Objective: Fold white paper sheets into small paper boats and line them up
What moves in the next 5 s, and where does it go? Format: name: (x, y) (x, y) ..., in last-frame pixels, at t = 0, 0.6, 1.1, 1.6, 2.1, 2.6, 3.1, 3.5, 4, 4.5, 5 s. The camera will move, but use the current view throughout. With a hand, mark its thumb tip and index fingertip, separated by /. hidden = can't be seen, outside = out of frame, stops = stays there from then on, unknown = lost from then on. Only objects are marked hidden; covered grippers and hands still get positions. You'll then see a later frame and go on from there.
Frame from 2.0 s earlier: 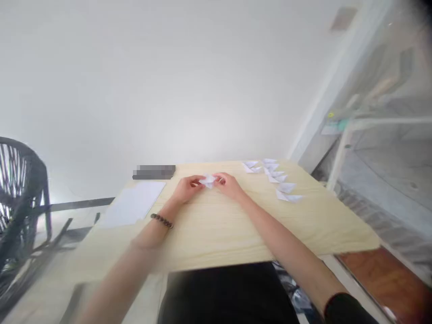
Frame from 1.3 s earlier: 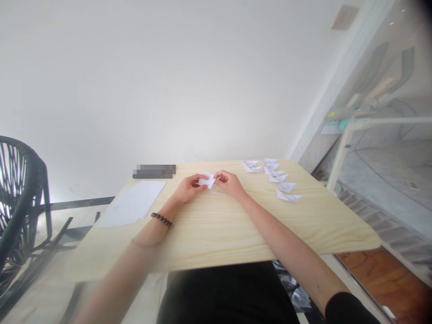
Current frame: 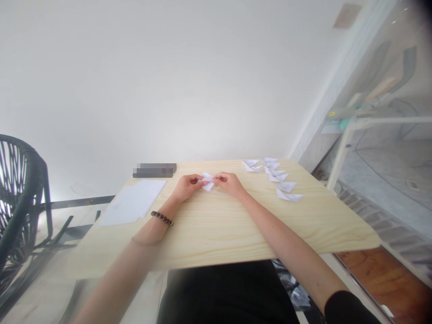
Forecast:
right hand: (214, 181)/(213, 181) (214, 179)/(214, 181) (214, 180)/(214, 181) (213, 180)/(213, 182) (213, 180)/(215, 181) (212, 180)/(213, 185) (212, 181)/(213, 185) (212, 183)/(213, 187) (212, 183)/(214, 188) stops

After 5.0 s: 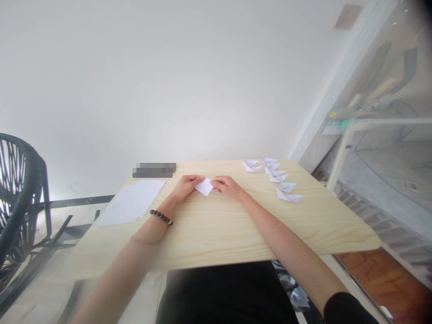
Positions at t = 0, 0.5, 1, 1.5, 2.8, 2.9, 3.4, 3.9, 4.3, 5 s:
left hand: (204, 178)/(207, 182) (205, 182)/(209, 183) (206, 183)/(211, 181) (207, 183)/(211, 181) (204, 179)/(206, 183) (204, 180)/(207, 181) (207, 188)/(208, 187) (206, 186)/(208, 186) (204, 181)/(206, 187) (204, 180)/(209, 180)

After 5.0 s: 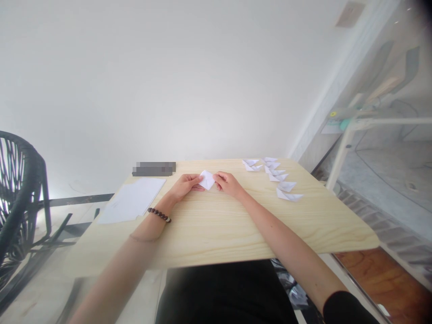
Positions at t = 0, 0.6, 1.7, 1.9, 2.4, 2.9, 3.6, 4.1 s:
left hand: (204, 178)/(209, 179) (206, 180)/(209, 179) (203, 179)/(205, 184) (203, 179)/(203, 187) (202, 177)/(207, 180) (201, 175)/(207, 179) (205, 182)/(205, 184) (204, 183)/(206, 186)
right hand: (215, 177)/(218, 185) (214, 179)/(216, 186) (211, 184)/(211, 188) (210, 186)/(211, 190) (214, 179)/(215, 185) (216, 177)/(216, 183) (212, 183)/(212, 186) (212, 183)/(212, 185)

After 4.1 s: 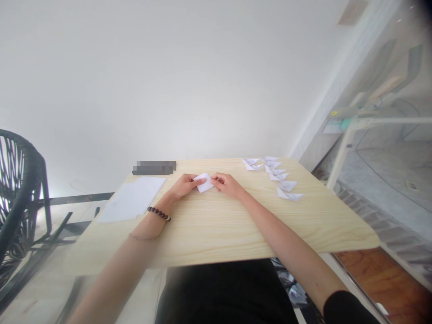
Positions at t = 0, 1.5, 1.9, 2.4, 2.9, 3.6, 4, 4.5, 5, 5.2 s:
left hand: (205, 182)/(206, 185) (204, 179)/(206, 183) (207, 185)/(207, 182) (206, 183)/(207, 178) (205, 180)/(208, 179) (204, 179)/(206, 179) (204, 178)/(206, 179) (204, 178)/(205, 179) (204, 179)/(205, 178) (202, 177)/(203, 174)
right hand: (212, 182)/(212, 184) (213, 184)/(215, 189) (213, 183)/(215, 188) (213, 179)/(216, 187) (215, 176)/(217, 183) stops

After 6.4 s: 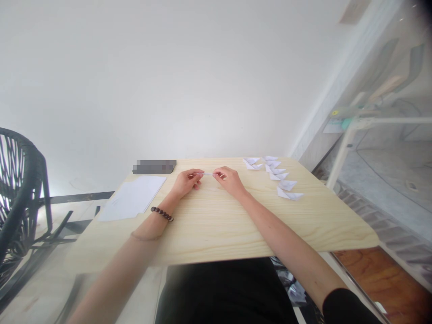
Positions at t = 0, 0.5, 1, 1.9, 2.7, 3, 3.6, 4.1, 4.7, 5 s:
left hand: (203, 176)/(204, 174) (202, 181)/(206, 178) (204, 185)/(206, 185) (204, 180)/(205, 179) (205, 181)/(203, 182) (205, 181)/(203, 181) (205, 180)/(202, 179) (205, 178)/(201, 177) (207, 180)/(207, 182) (208, 180)/(208, 181)

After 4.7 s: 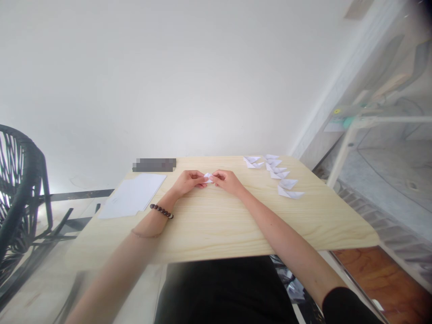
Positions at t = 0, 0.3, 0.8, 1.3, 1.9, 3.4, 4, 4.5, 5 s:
right hand: (212, 178)/(211, 181) (212, 179)/(212, 182) (212, 180)/(211, 184) (216, 175)/(216, 172) (214, 177)/(211, 177) stops

